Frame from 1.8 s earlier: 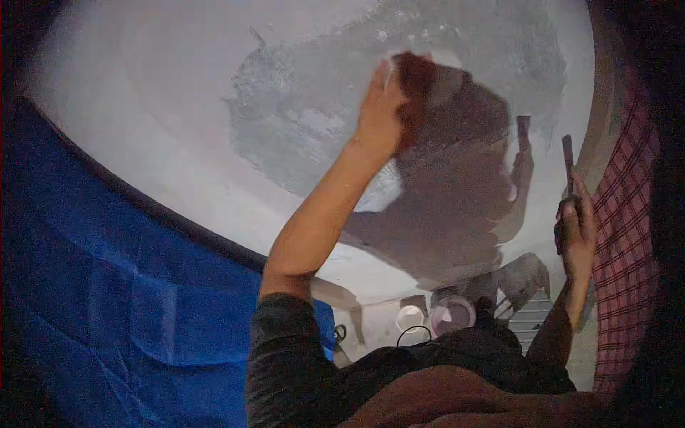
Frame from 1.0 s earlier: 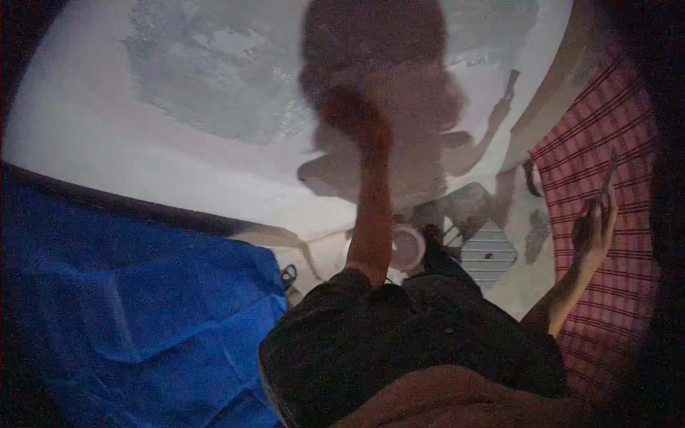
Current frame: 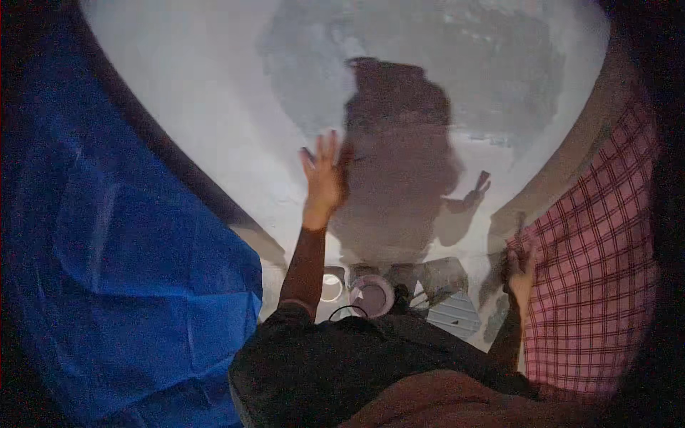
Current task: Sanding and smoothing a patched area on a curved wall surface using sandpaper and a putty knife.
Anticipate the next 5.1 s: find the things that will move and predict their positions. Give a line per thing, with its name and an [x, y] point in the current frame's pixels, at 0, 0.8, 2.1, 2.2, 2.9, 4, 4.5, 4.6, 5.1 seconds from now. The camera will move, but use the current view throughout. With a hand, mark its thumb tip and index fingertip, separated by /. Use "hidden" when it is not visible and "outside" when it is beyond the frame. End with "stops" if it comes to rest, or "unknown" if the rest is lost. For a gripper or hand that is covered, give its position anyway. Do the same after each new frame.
sandpaper piece: hidden [392, 66] [290, 310] [291, 309] [309, 269] [336, 283] [337, 276] [336, 276] [330, 278]
metal putty knife: [519, 233] [477, 267] [481, 50] [479, 46] [518, 125] [498, 161] [497, 156] [489, 155] [451, 176]
left hand: [338, 162]/[342, 139] [412, 98]/[408, 84] [275, 315]/[283, 297] [277, 314]/[284, 295] [296, 276]/[306, 251] [325, 287]/[331, 268] [328, 281]/[335, 263] [326, 281]/[334, 263] [319, 278]/[324, 266]
right hand: [514, 257]/[526, 242] [469, 279]/[477, 263] [483, 75]/[483, 53] [481, 72]/[480, 49] [511, 131]/[514, 111] [489, 168]/[505, 155] [490, 166]/[504, 153] [487, 167]/[499, 152] [458, 186]/[463, 166]

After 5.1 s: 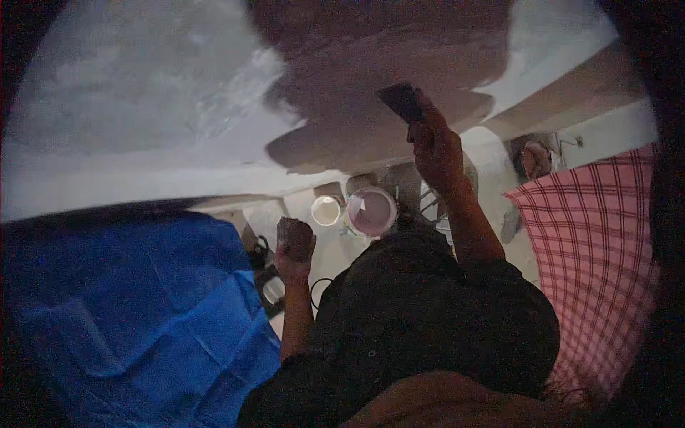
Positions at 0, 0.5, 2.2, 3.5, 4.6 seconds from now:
sandpaper piece: [294, 238] [226, 221] hidden hidden hidden
metal putty knife: [405, 105] [384, 121] [72, 114] [57, 112] [45, 107]
left hand: [282, 243]/[287, 225] [249, 227]/[226, 213] unknown
right hand: [418, 120]/[424, 87] [382, 137]/[387, 109] [100, 124]/[72, 114] [81, 133]/[66, 105] [62, 128]/[58, 97]

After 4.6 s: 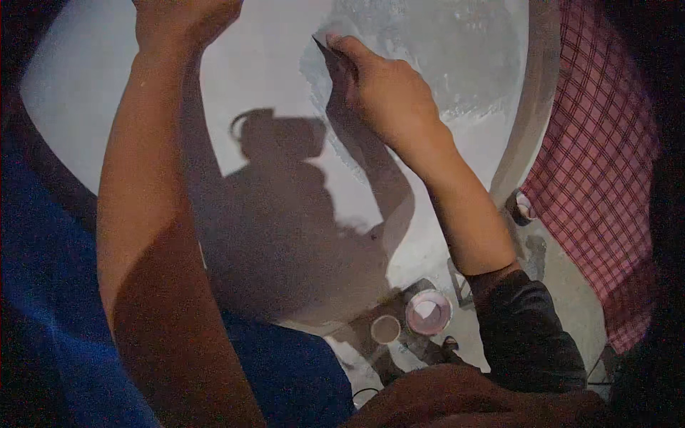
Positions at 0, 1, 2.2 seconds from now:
metal putty knife: [333, 42] [333, 43] [321, 55]
right hand: [343, 70]/[340, 51] [354, 74]/[340, 40] [346, 103]/[333, 68]

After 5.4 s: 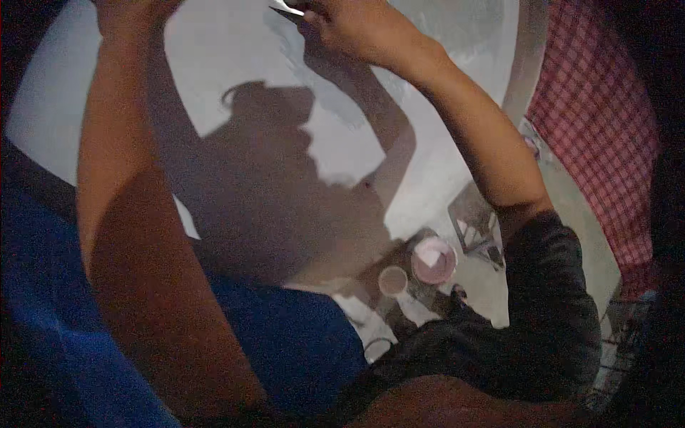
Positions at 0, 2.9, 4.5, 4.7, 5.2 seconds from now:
metal putty knife: [287, 6] [296, 7] [327, 21] [323, 15] [335, 41]
right hand: [304, 14]/[292, 0] [319, 25]/[301, 7] [353, 42]/[332, 23] [349, 42]/[334, 23] [351, 57]/[336, 36]

